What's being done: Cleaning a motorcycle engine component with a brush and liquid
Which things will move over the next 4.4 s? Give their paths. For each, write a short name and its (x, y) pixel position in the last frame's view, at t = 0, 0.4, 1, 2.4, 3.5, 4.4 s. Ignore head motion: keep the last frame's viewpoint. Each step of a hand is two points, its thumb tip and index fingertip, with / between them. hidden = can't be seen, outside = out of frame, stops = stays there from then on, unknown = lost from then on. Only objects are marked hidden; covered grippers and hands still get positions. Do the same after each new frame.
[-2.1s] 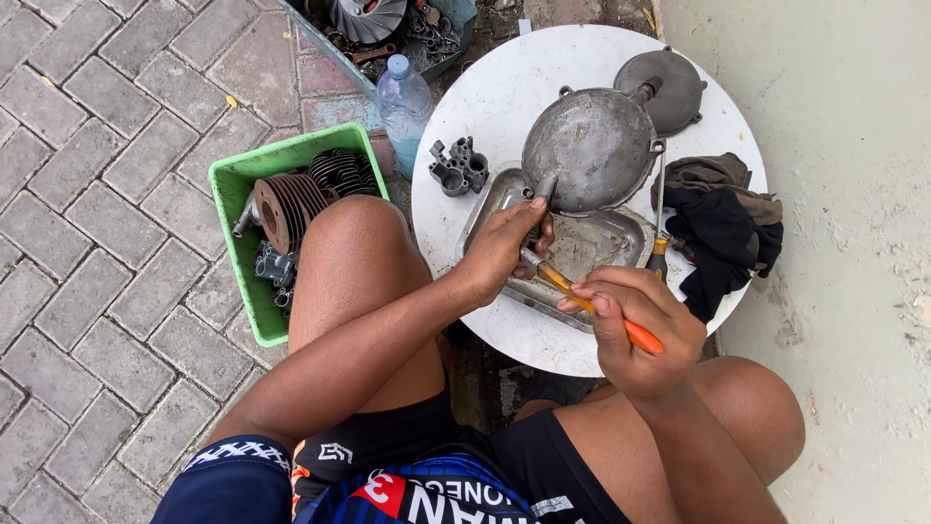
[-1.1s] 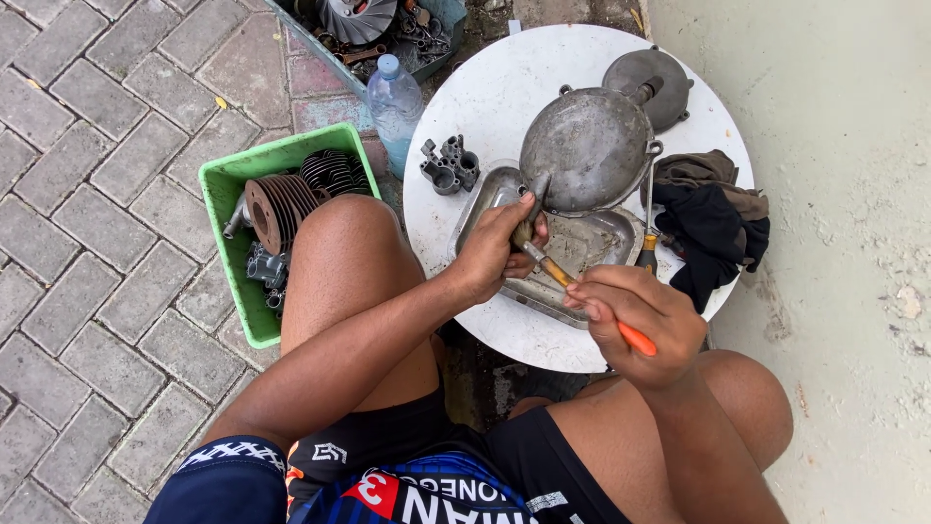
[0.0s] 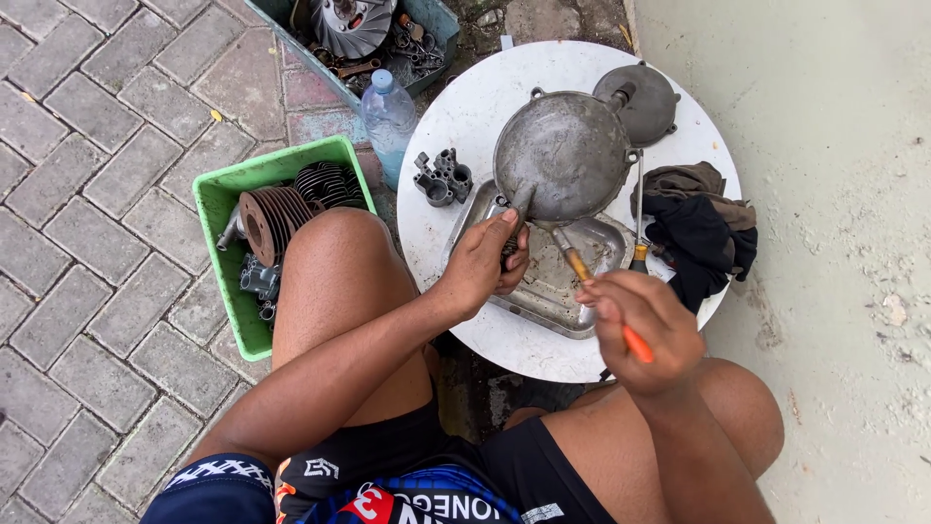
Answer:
round grey metal clutch cover with lever arm: (561, 157) (548, 153) (571, 171) (586, 199) (584, 204) (592, 224)
orange-handled paintbrush: (595, 288) (624, 278) (607, 309) (592, 305) (673, 286) (730, 282)
left hand: (511, 210)/(526, 242) (502, 206)/(515, 239) (523, 247)/(498, 259) (533, 260)/(510, 256) (528, 267)/(506, 259) (526, 267)/(497, 278)
right hand: (602, 298)/(587, 291) (640, 285)/(620, 272) (649, 329)/(613, 314) (603, 324)/(593, 314) (726, 308)/(695, 282) (795, 290)/(742, 294)

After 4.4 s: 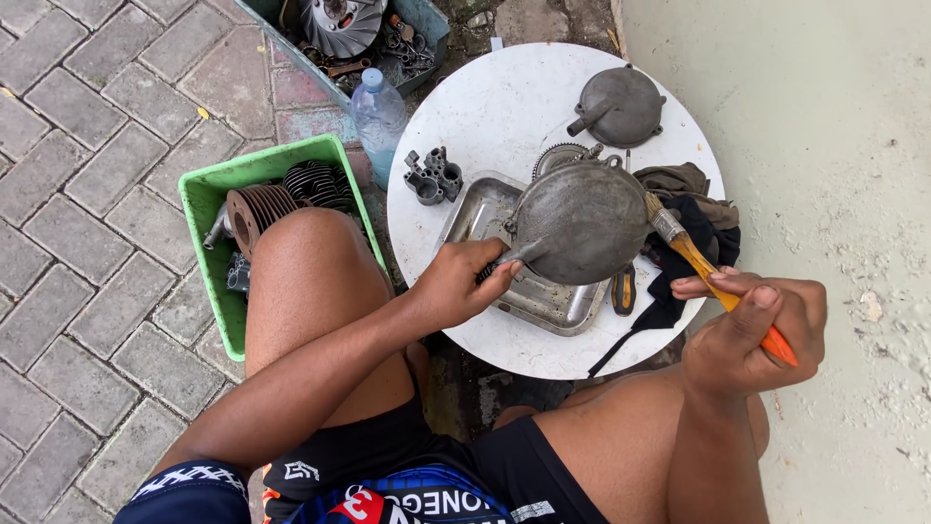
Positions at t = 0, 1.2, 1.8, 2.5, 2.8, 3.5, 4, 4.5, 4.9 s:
round grey metal clutch cover with lever arm: (582, 223) (555, 184) (571, 218) (569, 206) (561, 213) (548, 220) (543, 205) (540, 211) (531, 200)
orange-handled paintbrush: (714, 279) (685, 314) (695, 283) (584, 303) (571, 337) (571, 339) (572, 358) (550, 351) (536, 363)
left hand: (517, 265)/(488, 276) (484, 214)/(488, 254) (497, 233)/(495, 273) (503, 237)/(509, 271) (511, 239)/(523, 275) (512, 234)/(513, 281) (523, 245)/(514, 283) (523, 231)/(522, 270) (524, 238)/(522, 266)
right hand: (776, 286)/(727, 291) (736, 373)/(709, 331) (737, 321)/(712, 293) (610, 329)/(591, 312) (606, 355)/(574, 338) (614, 344)/(576, 344) (609, 378)/(579, 367) (546, 394)/(545, 364) (531, 401)/(529, 377)

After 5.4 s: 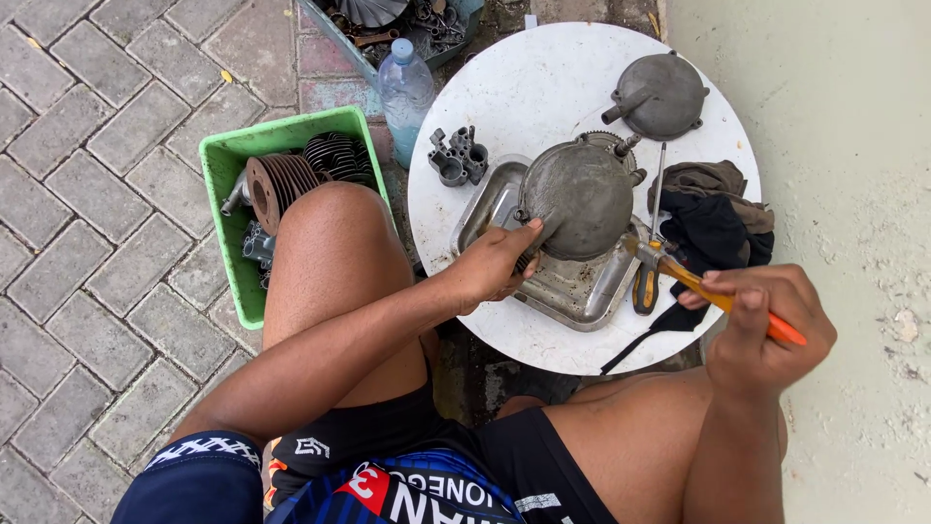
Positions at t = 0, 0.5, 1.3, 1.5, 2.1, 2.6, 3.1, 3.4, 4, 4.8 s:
round grey metal clutch cover with lever arm: (577, 201) (619, 195) (646, 229) (631, 243) (541, 250) (558, 286) (539, 260) (527, 203) (517, 301) (426, 257)
orange-handled paintbrush: (708, 291) (693, 266) (643, 293) (627, 307) (701, 285) (600, 266) (672, 238) (610, 262) (596, 263) (568, 270)
left hand: (540, 218)/(525, 276) (564, 269)/(533, 288) (507, 203)/(541, 212) (562, 275)/(585, 212) (531, 202)/(542, 218) (565, 226)/(595, 231) (541, 193)/(573, 201) (487, 110)/(507, 134) (465, 220)/(487, 236) (392, 187)/(407, 203)
right hand: (757, 283)/(716, 285) (703, 224)/(686, 214) (716, 220)/(696, 239) (695, 233)/(672, 248) (754, 257)/(703, 253) (666, 298)/(622, 267) (702, 243)/(689, 244) (601, 259)/(597, 255) (591, 265)/(618, 256) (423, 102)/(429, 57)

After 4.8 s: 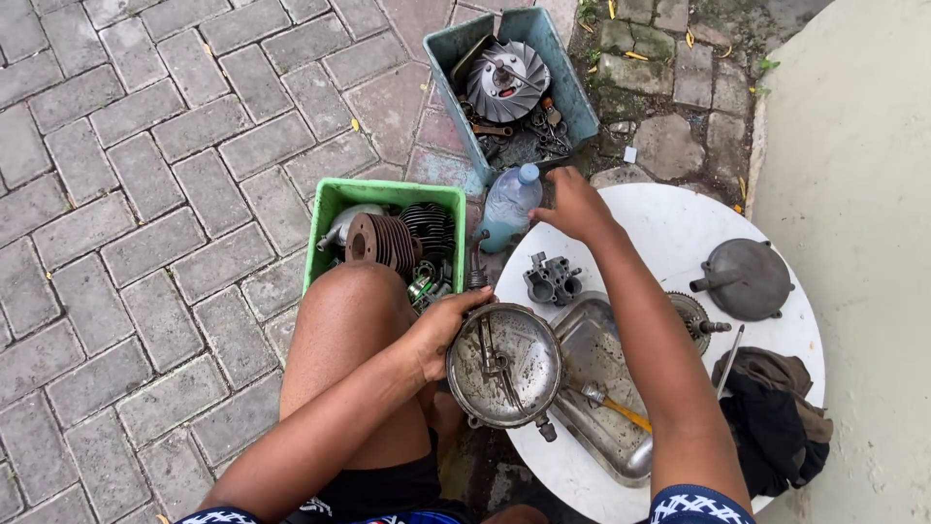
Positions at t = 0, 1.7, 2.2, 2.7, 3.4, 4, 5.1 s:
round grey metal clutch cover with lever arm: (503, 364) (534, 454) (546, 451) (556, 453) (563, 461) (560, 454) (580, 436)
clear plastic bottle with blue cap: (509, 208) hidden outside outside outside outside outside
left hand: (493, 292)/(500, 308) (544, 376)/(558, 393) (562, 381)/(566, 390) (573, 384)/(576, 398) (565, 363)/(582, 400) (598, 373)/(612, 426) (606, 380)/(609, 369)

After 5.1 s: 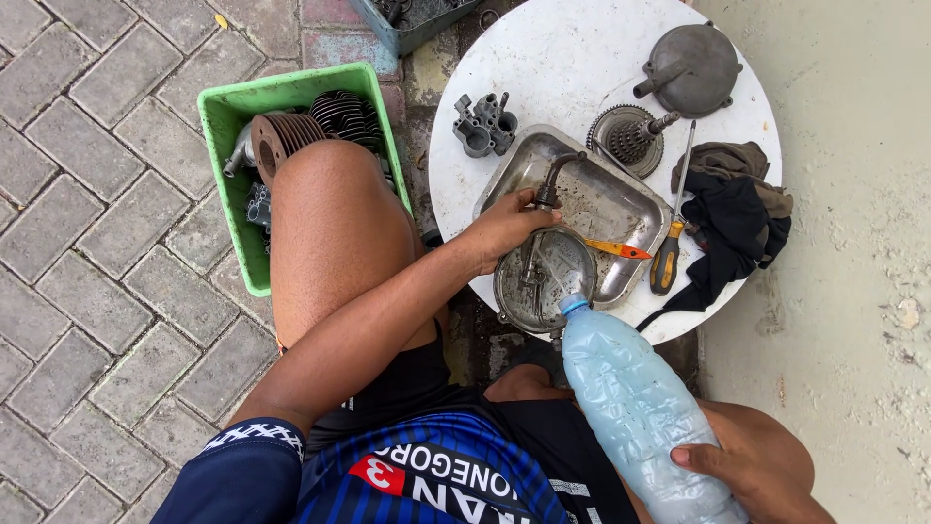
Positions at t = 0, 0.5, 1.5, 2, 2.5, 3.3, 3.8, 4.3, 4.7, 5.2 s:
round grey metal clutch cover with lever arm: (545, 279) (543, 266) (541, 271) (535, 277) (519, 278) (512, 272) (518, 273) (531, 275) (530, 261) (544, 240)
clear plastic bottle with blue cap: (643, 422) (641, 436) (610, 400) (684, 369) (549, 226) (383, 51) (403, 68) (415, 60) (426, 56) (426, 56)
left hand: (559, 216)/(561, 206) (547, 198)/(553, 190) (552, 205)/(549, 206) (551, 229)/(544, 211) (539, 234)/(533, 227) (532, 221)/(506, 232) (537, 224)/(513, 233) (549, 218)/(533, 231) (549, 204)/(532, 214) (561, 185)/(540, 193)
right hand: (674, 447)/(662, 418) (683, 484)/(668, 437) (627, 432)/(619, 395) (668, 407)/(692, 341) unknown

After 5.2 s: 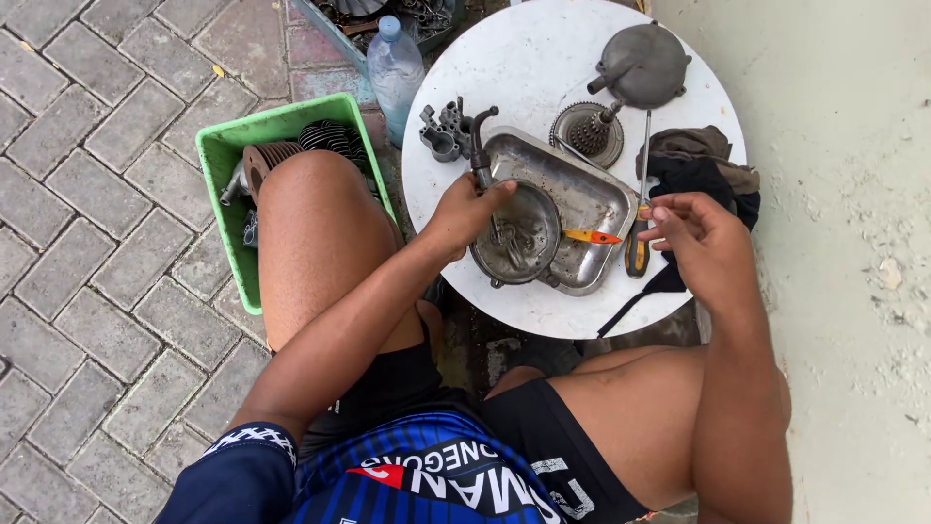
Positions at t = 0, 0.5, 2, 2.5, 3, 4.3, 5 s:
round grey metal clutch cover with lever arm: (514, 233) (504, 199) (532, 229) (530, 218) (529, 201) (553, 208) (538, 209)
orange-handled paintbrush: (575, 234) (566, 235) (594, 229) (586, 221) (573, 228) (616, 225) (585, 240)
left hand: (521, 178)/(506, 190) (501, 145)/(490, 153) (514, 172)/(509, 185) (515, 168)/(505, 171) (525, 173)/(508, 156) (559, 230)/(545, 183) (510, 167)/(501, 167)
right hand: (655, 214)/(651, 204) (583, 254)/(585, 232) (604, 231)/(605, 228) (587, 219)/(587, 217) (575, 230)/(573, 221) (620, 226)/(618, 217) (586, 234)/(580, 235)

